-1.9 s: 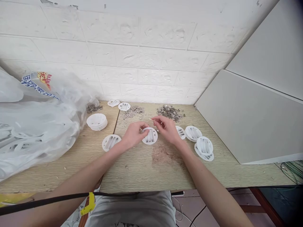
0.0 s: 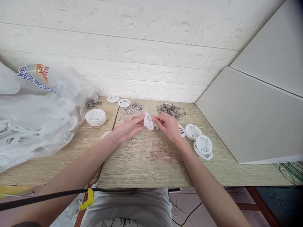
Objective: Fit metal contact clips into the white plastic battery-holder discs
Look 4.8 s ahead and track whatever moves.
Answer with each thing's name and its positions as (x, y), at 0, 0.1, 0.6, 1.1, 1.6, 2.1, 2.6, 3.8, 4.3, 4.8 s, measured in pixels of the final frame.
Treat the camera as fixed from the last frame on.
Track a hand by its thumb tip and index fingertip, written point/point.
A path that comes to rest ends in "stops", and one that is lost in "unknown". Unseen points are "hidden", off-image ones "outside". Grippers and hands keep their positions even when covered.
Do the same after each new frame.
white plastic battery-holder disc: (149, 122) (148, 122) (148, 126) (149, 123) (151, 123) (147, 129) (149, 140) (147, 136) (146, 133) (151, 122)
thin wooden stick tool: (154, 119) (154, 119) (153, 124) (156, 118) (156, 117) (156, 123) (154, 128) (155, 124) (155, 124) (164, 116)
left hand: (146, 114)/(151, 117) (146, 114)/(150, 118) (150, 118)/(152, 123) (151, 119)/(152, 118) (154, 130)/(150, 112) (150, 124)/(148, 123) (150, 133)/(148, 133) (150, 130)/(147, 130) (149, 127)/(148, 126) (150, 118)/(154, 116)
right hand: (154, 118)/(151, 120) (153, 119)/(151, 121) (151, 123)/(151, 127) (155, 118)/(153, 121) (153, 119)/(151, 117) (149, 123)/(153, 126) (150, 134)/(156, 136) (148, 130)/(151, 131) (147, 126)/(152, 129) (153, 118)/(155, 121)

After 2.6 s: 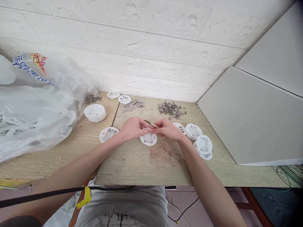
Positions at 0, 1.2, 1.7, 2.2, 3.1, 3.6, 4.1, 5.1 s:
white plastic battery-holder disc: (149, 137) (147, 134) (146, 131) (152, 119) (149, 118) (148, 119) (149, 120) (149, 122)
thin wooden stick tool: (154, 125) (156, 122) (155, 121) (165, 114) (155, 119) stops
left hand: (150, 131)/(148, 131) (150, 127)/(148, 127) (149, 125)/(149, 124) (151, 115)/(155, 114) (147, 110)/(150, 114) (148, 110)/(150, 114) (149, 112)/(149, 115) (150, 117)/(151, 115)
right hand: (150, 132)/(156, 134) (148, 127)/(152, 128) (147, 124)/(152, 126) (154, 115)/(155, 118) (154, 118)/(153, 123) (154, 119)/(152, 122) (153, 119)/(152, 122) (151, 119)/(152, 121)

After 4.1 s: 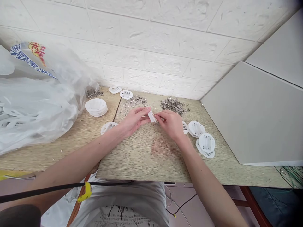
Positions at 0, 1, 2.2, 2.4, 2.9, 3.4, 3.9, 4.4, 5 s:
white plastic battery-holder disc: (151, 116) (151, 118) (149, 133) (149, 132) (149, 139) (149, 139) (149, 135) (149, 130) (152, 114)
thin wooden stick tool: (156, 115) (159, 115) (154, 124) (154, 123) (153, 127) (153, 127) (154, 123) (155, 120) (165, 111)
left hand: (152, 107)/(152, 111) (153, 114)/(153, 111) (148, 126)/(147, 128) (148, 125)/(148, 127) (150, 133)/(146, 133) (152, 134)/(146, 134) (149, 130)/(149, 130) (150, 125)/(148, 124) (152, 107)/(156, 109)
right hand: (156, 115)/(154, 119) (153, 115)/(154, 117) (152, 126)/(153, 129) (152, 124)/(154, 127) (154, 135)/(157, 135) (155, 136)/(157, 136) (152, 130)/(153, 130) (151, 124)/(154, 125) (156, 112)/(157, 113)

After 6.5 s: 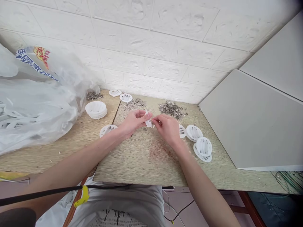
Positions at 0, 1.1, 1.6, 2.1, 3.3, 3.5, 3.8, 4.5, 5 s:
white plastic battery-holder disc: (148, 119) (147, 122) (149, 125) (148, 123) (144, 123) (143, 124) (143, 126) (145, 133) (145, 134)
left hand: (154, 112)/(150, 115) (155, 122)/(151, 117) (154, 124)/(151, 119) (153, 122)/(152, 116) (147, 117)/(145, 117) (146, 119)/(145, 119) (146, 121)/(146, 121) (147, 128)/(146, 127) (146, 131)/(146, 132)

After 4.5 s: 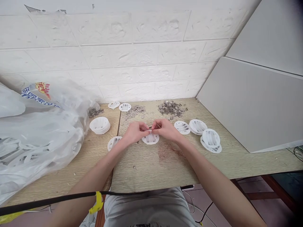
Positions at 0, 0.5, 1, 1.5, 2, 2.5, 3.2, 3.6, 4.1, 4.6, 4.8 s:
white plastic battery-holder disc: (151, 137) (151, 139) (152, 139) (152, 143) (153, 138) (153, 132) (185, 118) (178, 121) (181, 117) (182, 122) (177, 126)
white plastic battery-holder disc: (182, 127) (182, 127) (182, 127) (182, 127) (182, 127) (182, 127) (182, 127) (182, 127) (182, 127) (182, 127) (169, 130)
left hand: (151, 133)/(150, 132) (151, 136)/(151, 136) (150, 136)/(151, 136) (149, 138)/(150, 135) (151, 132)/(149, 135) (155, 125)/(154, 129) (154, 128)/(156, 129) (155, 130)/(156, 132) (155, 131)/(157, 133) (157, 133)/(159, 135) (158, 133)/(160, 134)
right hand: (153, 132)/(153, 131) (155, 135)/(152, 135) (155, 135)/(154, 135) (157, 137)/(153, 137) (153, 132)/(151, 129) (152, 124)/(154, 124) (190, 111)/(186, 109) (183, 113)/(178, 114) (187, 110)/(184, 109) (187, 116)/(183, 115) (179, 119)/(176, 118)

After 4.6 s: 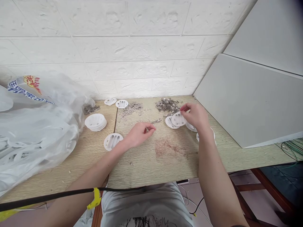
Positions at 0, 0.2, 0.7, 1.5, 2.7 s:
white plastic battery-holder disc: (179, 119) (173, 123) (179, 122) (177, 124) (177, 124)
white plastic battery-holder disc: (170, 122) (166, 127) (166, 128) (165, 131) (160, 135)
white plastic battery-holder disc: (191, 125) (191, 125) (191, 125) (193, 121) (177, 116)
left hand: (154, 130)/(156, 132) (155, 130)/(157, 131) (156, 138)/(163, 133) (155, 136)/(159, 133) (160, 139)/(154, 138)
right hand: (184, 113)/(180, 112) (176, 116)/(173, 114) (181, 115)/(178, 114) (190, 113)/(193, 117) (176, 107)/(178, 110)

